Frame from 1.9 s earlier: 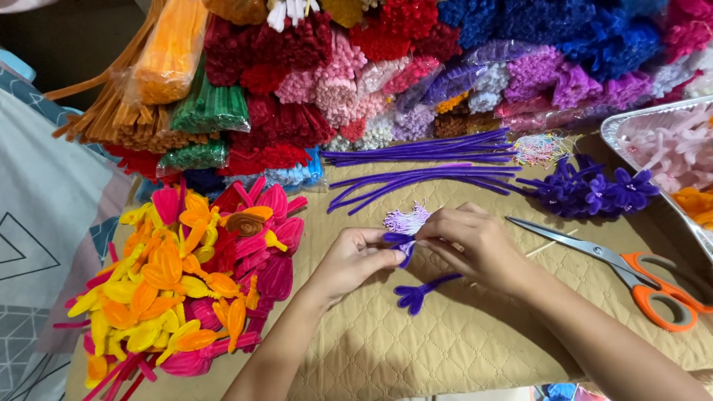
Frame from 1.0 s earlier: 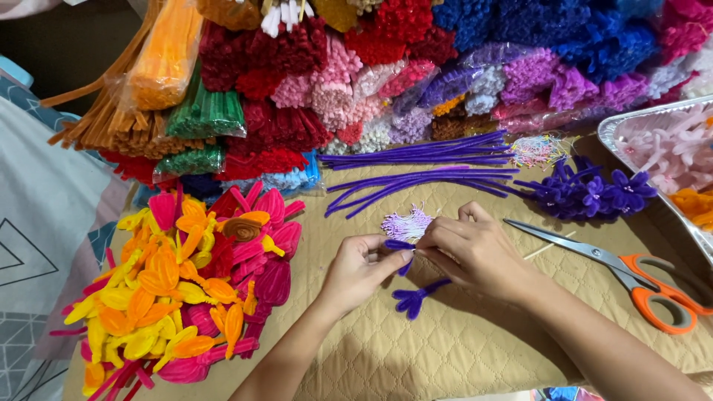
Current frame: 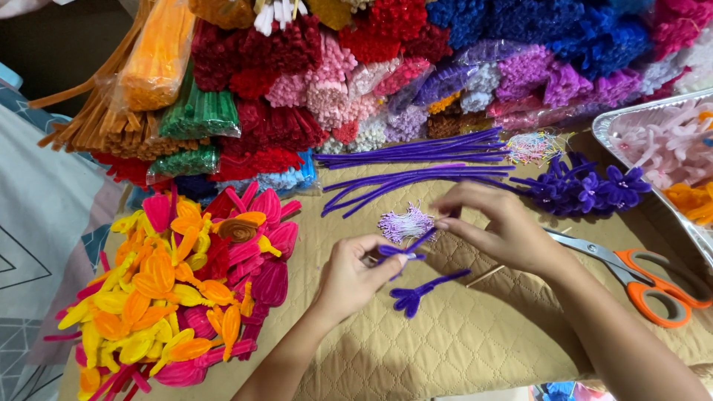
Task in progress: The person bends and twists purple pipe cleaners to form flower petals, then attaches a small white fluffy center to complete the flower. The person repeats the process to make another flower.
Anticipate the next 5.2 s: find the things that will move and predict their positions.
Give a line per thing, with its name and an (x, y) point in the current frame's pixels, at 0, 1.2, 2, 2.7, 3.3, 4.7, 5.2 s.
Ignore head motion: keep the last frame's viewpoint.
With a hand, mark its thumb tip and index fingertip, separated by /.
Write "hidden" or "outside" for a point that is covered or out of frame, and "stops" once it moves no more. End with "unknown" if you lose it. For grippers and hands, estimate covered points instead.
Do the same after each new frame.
purple pipe cleaner flower with white stamens: (399, 253) (368, 228) (396, 253) (405, 254) (396, 257) (377, 230) (388, 239)
purple three-petal pipe cleaner piece: (410, 297) (400, 291) (408, 267) (414, 267) hidden hidden hidden
left hand: (402, 265)/(402, 260) (374, 232)/(370, 230) (404, 264)/(408, 258) (417, 267)/(416, 263) (412, 261)/(407, 256) (382, 236)/(381, 231) (399, 243)/(397, 239)
right hand: (438, 223)/(430, 213) (410, 286)/(415, 288) (420, 258)/(422, 257) (424, 257)/(413, 227) (418, 259)/(415, 254) (416, 258)/(411, 257) (420, 249)/(419, 247)

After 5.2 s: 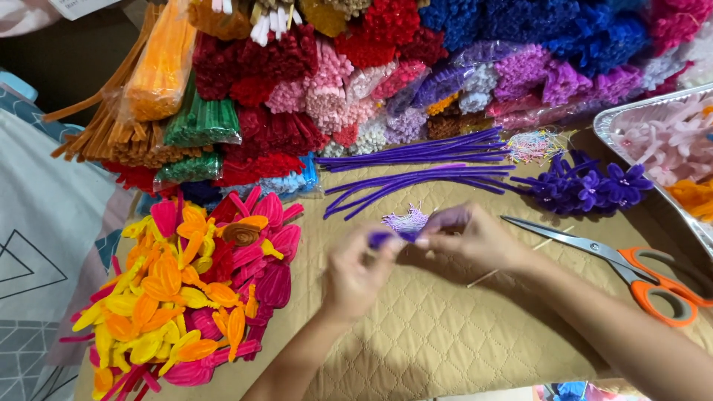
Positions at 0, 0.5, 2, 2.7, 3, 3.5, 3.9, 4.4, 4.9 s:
purple pipe cleaner flower with white stamens: (388, 238) (411, 260) (400, 260) (406, 283) (382, 252) (397, 275) (393, 266) (395, 273) (378, 263)
left hand: (398, 243)/(397, 238) (419, 268)/(420, 260) (409, 270)/(410, 266) (425, 288)/(425, 279) (390, 249)/(393, 244) (410, 275)/(411, 266) (401, 263)/(401, 259) (402, 272)/(403, 270) (395, 268)/(396, 262)
right hand: (420, 248)/(420, 246) (431, 243)/(426, 239) (424, 253)/(423, 252) (427, 269)/(428, 277) (414, 249)/(415, 242) (415, 258)/(412, 260) (410, 250)/(409, 247) (415, 269)/(418, 271) (408, 261)/(403, 254)

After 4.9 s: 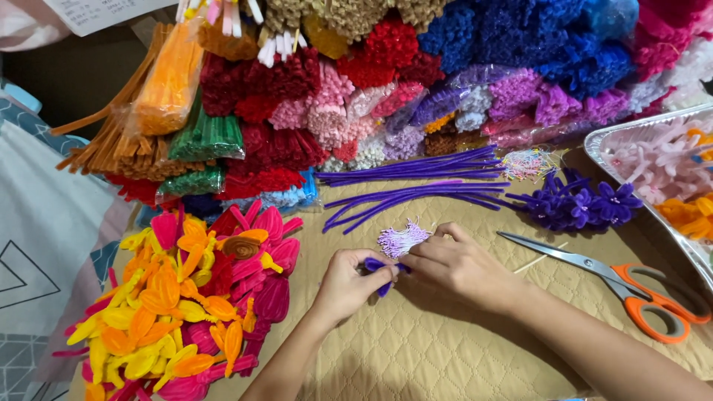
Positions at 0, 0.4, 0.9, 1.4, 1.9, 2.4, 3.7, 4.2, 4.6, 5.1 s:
purple pipe cleaner flower with white stamens: (380, 271) (391, 279) (377, 267) (390, 274) (394, 268) (404, 276) (396, 266) (419, 284) (416, 288) (413, 276)
left hand: (396, 277)/(398, 271) (405, 283)/(404, 278) (398, 277)/(395, 268) (398, 279)/(399, 267) (408, 282)/(403, 273) (392, 272)/(382, 279) (385, 266)/(386, 263) (408, 283)/(409, 281) (410, 285)/(416, 273) (408, 283)/(409, 273)
right hand: (409, 269)/(405, 262) (414, 276)/(414, 284) (409, 257)/(409, 258) (410, 282)/(411, 288) (404, 284)/(403, 288) (418, 272)/(417, 270) (416, 264)/(416, 281) (419, 271)/(418, 263) (435, 282)/(427, 266) (445, 237)/(424, 234)

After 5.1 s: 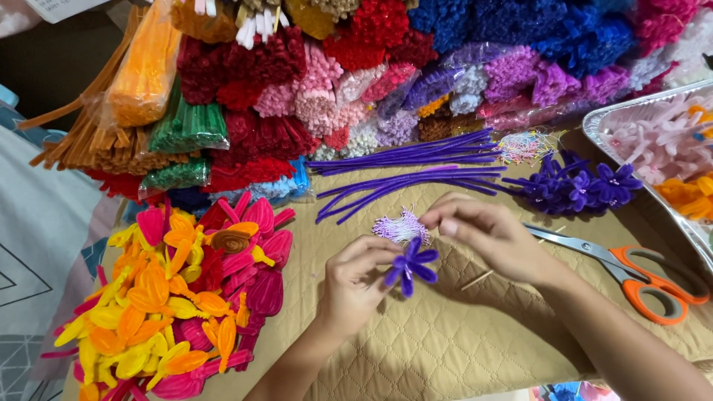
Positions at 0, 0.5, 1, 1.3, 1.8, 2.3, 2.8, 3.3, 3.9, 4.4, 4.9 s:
purple pipe cleaner flower with white stamens: (410, 265) (411, 240) (412, 253) (413, 251) (406, 264) (386, 288) (380, 307) (400, 269) (400, 259) (395, 258) (392, 261)
left hand: (404, 272)/(405, 262) (389, 264)/(398, 246) (379, 251)/(385, 251) (395, 262)/(404, 272) (404, 275)/(391, 214) (428, 295)/(424, 270) (420, 283)/(415, 296) (406, 269)/(399, 242) (389, 257)/(391, 244) (395, 260)/(397, 248) (400, 259)/(404, 232)
right hand: (441, 225)/(420, 222) (414, 245)/(403, 240) (414, 259)/(409, 247) (417, 257)/(410, 244) (417, 261)/(401, 261) (394, 296)/(379, 280) (393, 291)/(373, 284) (405, 270)/(390, 249) (408, 264)/(401, 254) (426, 254)/(413, 248) (405, 256)/(383, 240)

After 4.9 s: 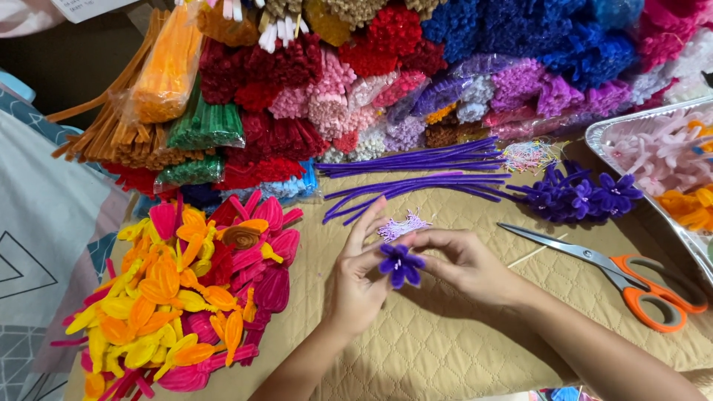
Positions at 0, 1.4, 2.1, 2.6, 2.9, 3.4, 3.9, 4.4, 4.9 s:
purple pipe cleaner flower with white stamens: (400, 265) (418, 270) (388, 296) (390, 304) (405, 266) (405, 266) (404, 263) (399, 266) (400, 286)
left hand: (408, 264)/(412, 237) (412, 275)/(417, 256) (433, 292)/(439, 274) (433, 294)/(429, 309) (436, 281)/(416, 244) (399, 259)/(397, 244) (398, 261)/(404, 244) (416, 277)/(420, 269) (433, 295)/(426, 248)
right hand: (413, 260)/(391, 245) (437, 250)/(414, 242) (403, 293)/(384, 290) (414, 299)/(398, 300) (412, 264)/(394, 253) (423, 268)/(422, 269) (439, 248)/(431, 251) (415, 268)/(404, 272) (415, 276)/(400, 274)

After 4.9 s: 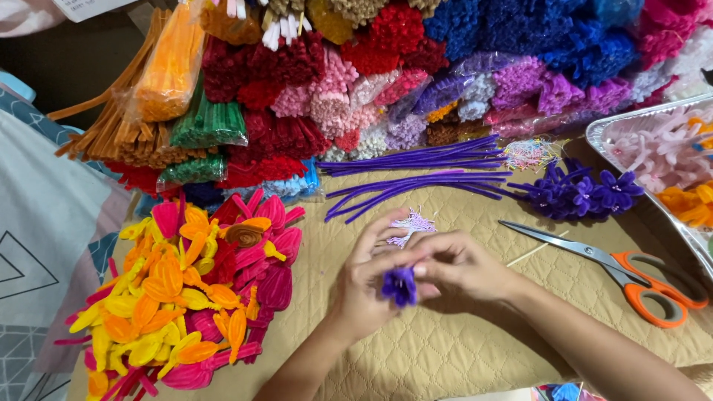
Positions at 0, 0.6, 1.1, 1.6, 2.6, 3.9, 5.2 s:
purple pipe cleaner flower with white stamens: (400, 285) (393, 313) (415, 262) (403, 248) (404, 253) stops
left hand: (433, 294)/(426, 247) (441, 307)/(411, 320) (416, 269)/(412, 236) (384, 236)/(394, 231) (391, 245)/(401, 239) (395, 255)/(403, 237) (387, 253)/(399, 234)
right hand: (416, 275)/(400, 273) (396, 287)/(396, 298) (422, 253)/(408, 250) (413, 268)/(404, 263) (415, 266)/(408, 269) (412, 272)/(402, 271) (412, 272)/(406, 277)

